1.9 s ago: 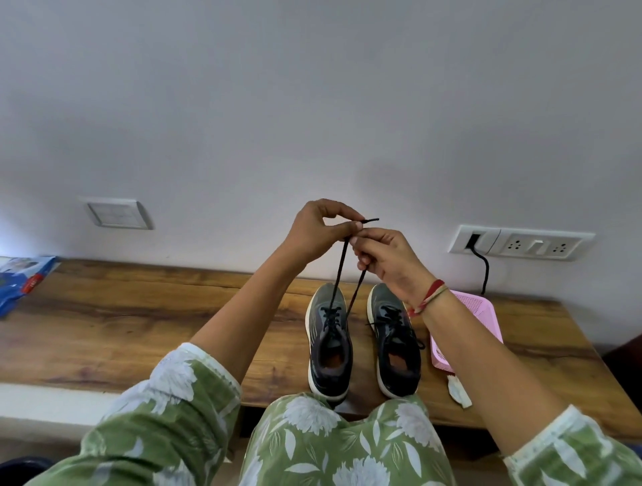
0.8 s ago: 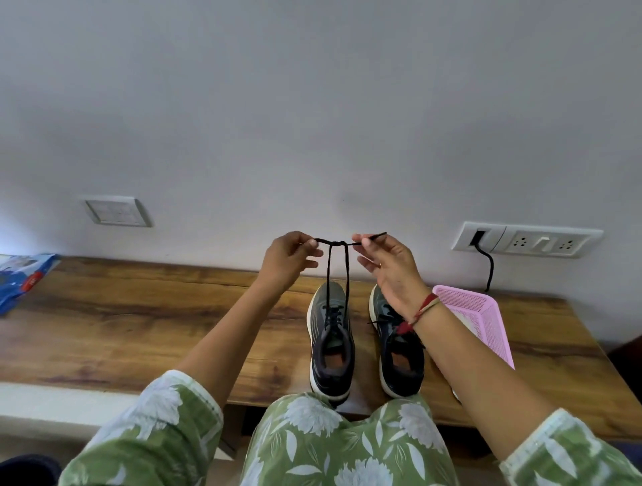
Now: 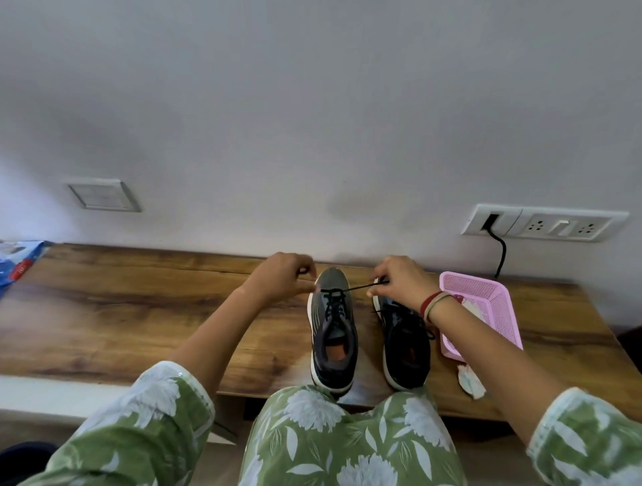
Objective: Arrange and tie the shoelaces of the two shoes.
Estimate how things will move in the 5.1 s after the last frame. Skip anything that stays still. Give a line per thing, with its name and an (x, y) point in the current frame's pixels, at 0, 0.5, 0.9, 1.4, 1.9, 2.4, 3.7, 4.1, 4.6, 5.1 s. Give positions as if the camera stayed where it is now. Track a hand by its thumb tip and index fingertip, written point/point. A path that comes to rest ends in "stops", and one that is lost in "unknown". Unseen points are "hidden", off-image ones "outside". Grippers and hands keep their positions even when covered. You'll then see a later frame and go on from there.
black shoelace: (338, 291) (334, 292) (335, 312) (334, 319) (335, 319) (333, 310) (337, 303) (339, 305) (336, 312) (331, 310)
left hand: (317, 286)/(312, 276) (311, 288)/(316, 290) (283, 301)/(281, 304) (278, 321)/(265, 325) (321, 316)/(321, 319) (317, 304)/(315, 316) (334, 305)/(335, 303) (337, 311)/(336, 307) (333, 312)/(335, 311) (325, 313)/(339, 305)
right hand: (367, 290)/(369, 280) (366, 279)/(363, 285) (392, 292)/(396, 297) (383, 292)/(394, 298) (355, 323)/(356, 326) (351, 299)/(347, 305) (338, 304)/(334, 298) (341, 301)/(335, 300) (339, 314)/(337, 310) (337, 308)/(338, 309)

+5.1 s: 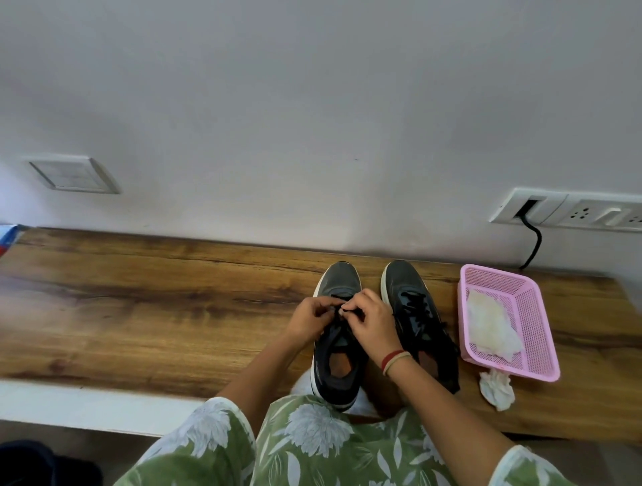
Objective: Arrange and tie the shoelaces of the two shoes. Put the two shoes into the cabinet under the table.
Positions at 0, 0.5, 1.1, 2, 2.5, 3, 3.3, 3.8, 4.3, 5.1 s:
grey and black sneaker: (338, 335) (338, 335) (338, 335) (343, 343) (338, 358) (342, 325) (343, 323) (344, 350) (336, 456) outside
grey and black sneaker: (418, 326) (418, 326) (418, 326) (429, 356) (424, 394) (422, 332) (418, 329) (406, 357) outside outside
black shoelace: (338, 311) (339, 314) (340, 317) (342, 315) (342, 315) (342, 315) (342, 315) (343, 335) (334, 414) (273, 479)
left hand: (331, 313)/(347, 305) (313, 313)/(317, 310) (310, 310)/(312, 309) (367, 382)/(349, 338) (366, 404)/(349, 354) (369, 402)/(349, 339) (358, 386)/(349, 355) (349, 410)/(344, 390) outside outside
right hand: (345, 310)/(347, 311) (359, 315)/(362, 315) (365, 321)/(371, 316) (410, 386)/(418, 348) (423, 391)/(429, 356) (411, 390)/(417, 350) (420, 382)/(409, 364) (397, 405)/(393, 377) outside outside

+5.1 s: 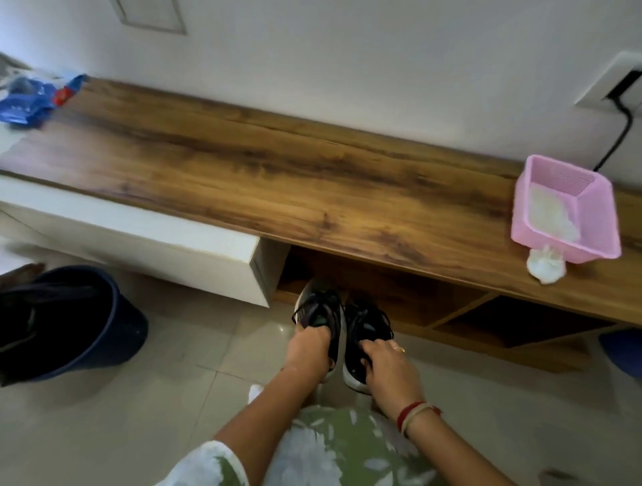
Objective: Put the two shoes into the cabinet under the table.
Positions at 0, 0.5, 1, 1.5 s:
grey and black sneaker: (318, 316) (309, 285) (308, 262) (314, 253)
grey and black sneaker: (365, 331) (342, 288) (340, 265) (345, 258)
left hand: (329, 356)/(325, 343) (307, 315)/(312, 305) (307, 293)/(307, 272) (307, 290)/(313, 266)
right hand: (368, 352)/(356, 340) (342, 329)/(336, 317) (329, 303)/(333, 286) (342, 299)/(339, 277)

